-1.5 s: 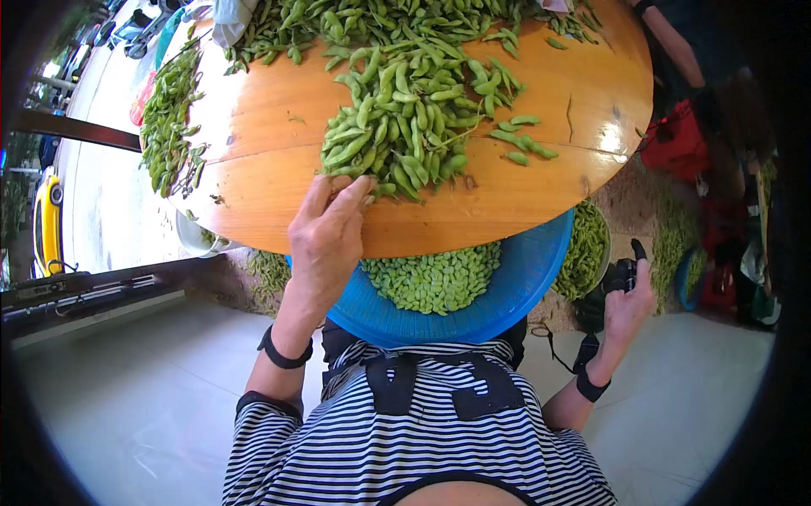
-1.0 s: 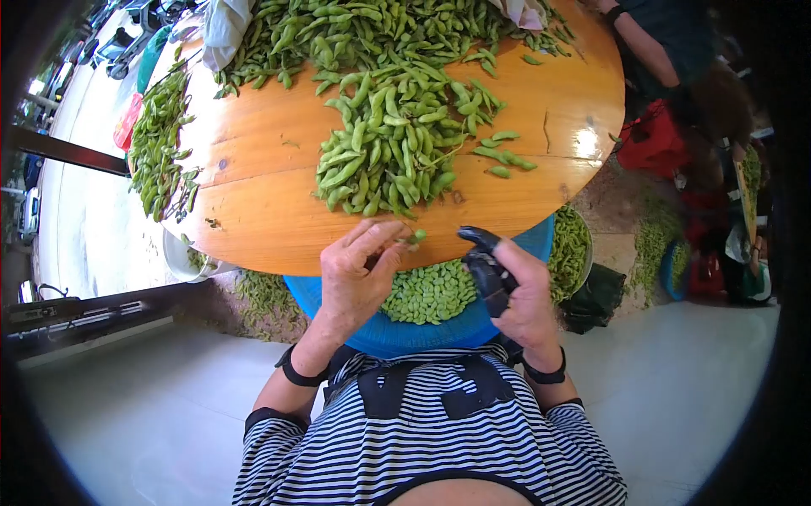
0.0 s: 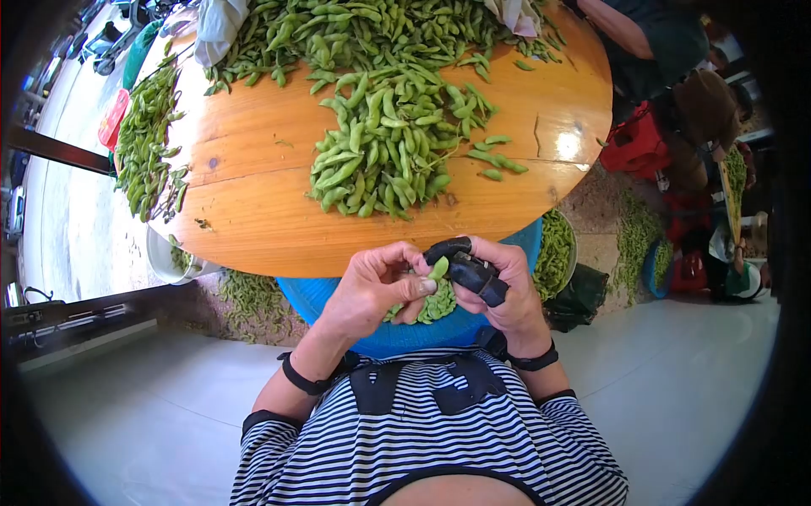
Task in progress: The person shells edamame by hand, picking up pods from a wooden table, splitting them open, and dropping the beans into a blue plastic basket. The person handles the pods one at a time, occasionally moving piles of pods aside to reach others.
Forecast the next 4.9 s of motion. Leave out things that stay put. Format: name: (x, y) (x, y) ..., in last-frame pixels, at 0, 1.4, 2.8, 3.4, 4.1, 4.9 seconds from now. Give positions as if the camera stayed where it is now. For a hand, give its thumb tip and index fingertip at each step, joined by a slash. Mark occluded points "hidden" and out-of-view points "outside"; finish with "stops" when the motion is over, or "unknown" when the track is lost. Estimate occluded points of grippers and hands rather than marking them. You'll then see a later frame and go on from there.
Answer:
green edamame pod: (438, 269) (442, 271) (466, 270) (462, 274) (456, 277) (455, 276)
left hand: (432, 284)/(427, 278) (435, 279)/(439, 276) (454, 288)/(451, 284) (461, 290)/(454, 279) (461, 301)/(440, 311) (456, 290)/(444, 318)
right hand: (462, 284)/(443, 266) (457, 272)/(453, 249) (472, 280)/(462, 249) (469, 285)/(462, 252) (461, 288)/(454, 249) (459, 299)/(452, 257)

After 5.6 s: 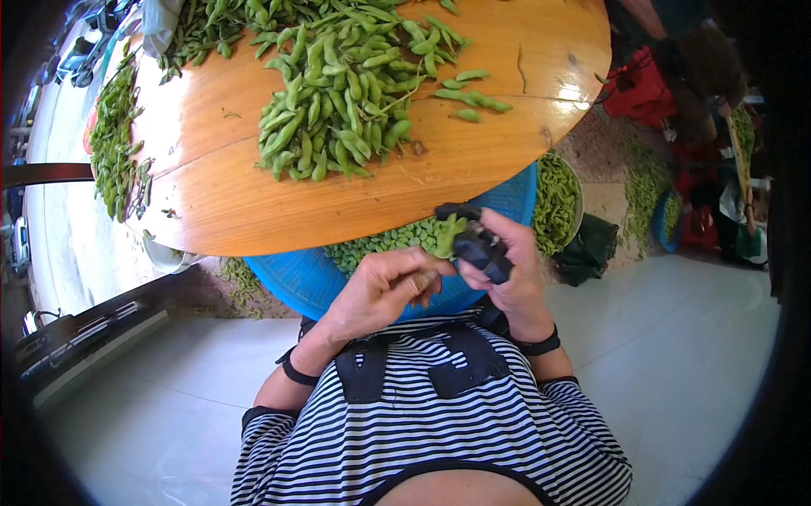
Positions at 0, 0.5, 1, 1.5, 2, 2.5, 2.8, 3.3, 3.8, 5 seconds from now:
green edamame pod: hidden hidden (340, 195) (424, 238) (432, 249) (429, 258) (424, 250) (426, 250) hidden hidden
left hand: (432, 272)/(444, 275) (310, 194)/(306, 178) (326, 208)/(317, 191) (414, 254)/(403, 241) (425, 263)/(410, 255) (430, 270)/(419, 232) (413, 255)/(419, 225) (406, 264)/(425, 221) (277, 174)/(266, 155) (410, 249)/(415, 257)
right hand: (463, 254)/(452, 219) (616, 219)/(622, 199) (493, 237)/(489, 212) (442, 274)/(433, 258) (450, 277)/(433, 250) (439, 277)/(436, 263) (441, 274)/(448, 262) (446, 271)/(445, 250) (594, 226)/(595, 194) (449, 268)/(432, 254)

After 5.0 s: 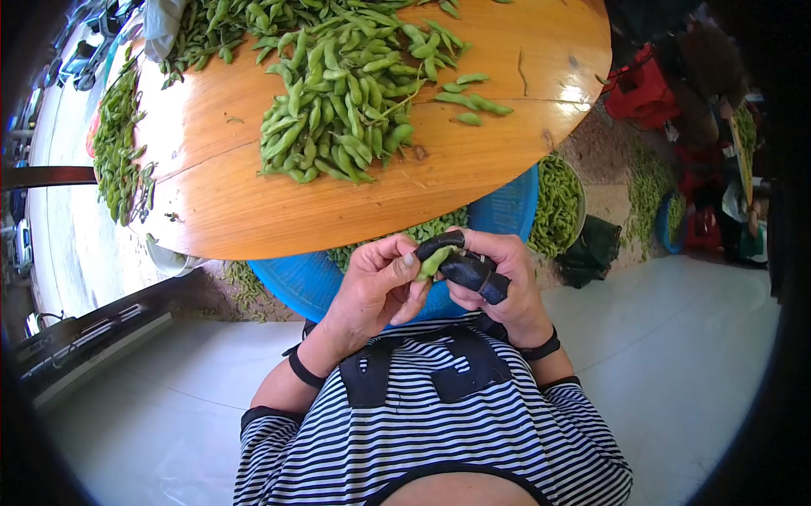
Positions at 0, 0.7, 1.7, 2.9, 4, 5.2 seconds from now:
green edamame pod: (433, 262) (425, 294) (413, 251) (433, 252) hidden hidden
left hand: (411, 253)/(417, 261) (432, 277)/(424, 264) (412, 253)/(430, 232) (419, 255)/(432, 264) (309, 198)/(322, 169) (426, 278)/(414, 274)
right hand: (450, 272)/(433, 258) (444, 302)/(455, 288) (428, 284)/(435, 258) (454, 267)/(448, 260) (584, 223)/(588, 201) (457, 284)/(439, 267)

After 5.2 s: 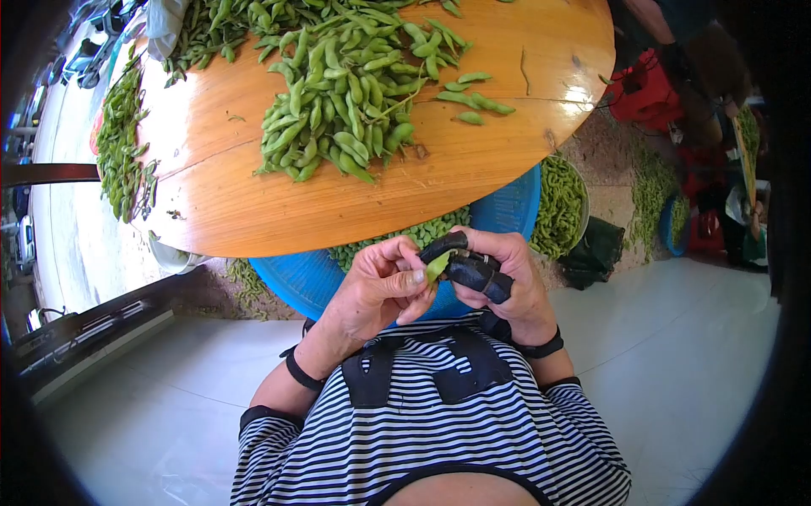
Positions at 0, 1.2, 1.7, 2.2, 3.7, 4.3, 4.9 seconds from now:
green edamame pod: hidden hidden hidden (372, 197) (433, 257) (569, 203) hidden
green edamame pod: hidden hidden hidden hidden (351, 181) (351, 181) (413, 225)
left hand: (425, 277)/(413, 273) (412, 253)/(433, 252) (327, 177)/(338, 151) (346, 205)/(359, 187) (425, 269)/(430, 238) (400, 272)/(412, 238) (388, 243)/(386, 225)
right hand: (456, 284)/(438, 266) (443, 271)/(452, 254) (602, 232)/(603, 212) (512, 244)/(511, 216) (451, 285)/(458, 272) (573, 237)/(581, 228) (482, 255)/(467, 222)

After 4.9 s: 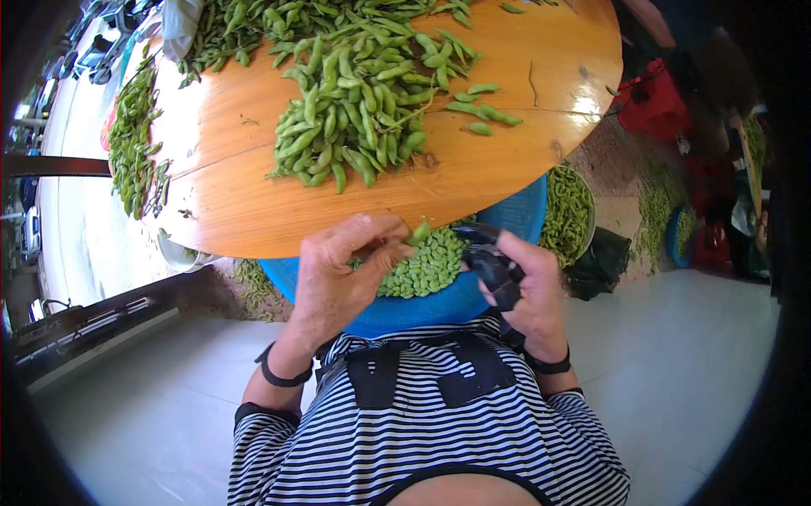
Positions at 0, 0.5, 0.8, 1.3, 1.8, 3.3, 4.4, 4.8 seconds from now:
green edamame pod: (421, 231) (440, 244) (457, 272) (450, 254) (455, 273) (457, 258) (463, 282) (456, 290)
left hand: (396, 249)/(395, 231) (431, 260)/(421, 258) (437, 280)/(422, 268) (438, 270)/(427, 260) (436, 284)/(441, 279) (447, 269)/(436, 245) (459, 296)/(451, 289) (456, 289)/(442, 294)
right hand: (487, 263)/(473, 230) (455, 276)/(460, 277) (467, 283)/(454, 285) (468, 279)/(458, 272) (475, 281)/(455, 270) (460, 292)/(459, 271) (472, 278)/(465, 244) (465, 277)/(455, 248)

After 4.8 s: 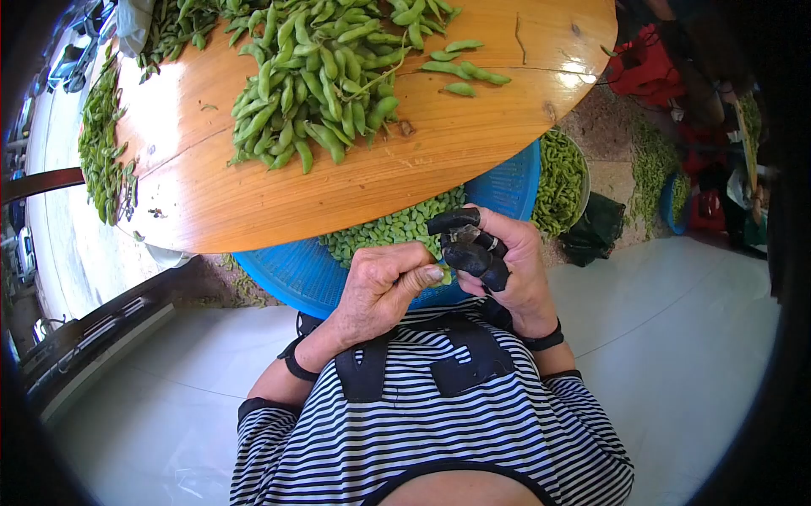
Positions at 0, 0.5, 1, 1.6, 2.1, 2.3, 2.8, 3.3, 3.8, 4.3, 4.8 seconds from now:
green edamame pod: (444, 272) (429, 270) (441, 259) (443, 247) (492, 233) hidden hidden hidden hidden hidden hidden
green edamame pod: hidden hidden hidden hidden hidden hidden hidden (426, 153) (433, 178) (437, 215) (430, 238)
left hand: (442, 272)/(428, 276) (434, 254)/(437, 271) (438, 255)/(447, 275) (438, 261)/(453, 260) (439, 268)/(450, 268) (430, 261)/(438, 245) (368, 145)/(370, 117) (416, 170)/(415, 150) (414, 200)/(406, 188) (416, 230)/(409, 203) (431, 230)/(430, 214)
right hand: (452, 259)/(439, 226) (454, 252)/(440, 225) (448, 262)/(440, 217) (460, 231)/(453, 199) (515, 218)/(511, 187) (607, 211)/(609, 184) (582, 188)/(584, 174) (480, 208)/(462, 172) (460, 222)/(448, 219) (465, 242)/(461, 242) (466, 253)/(464, 238)

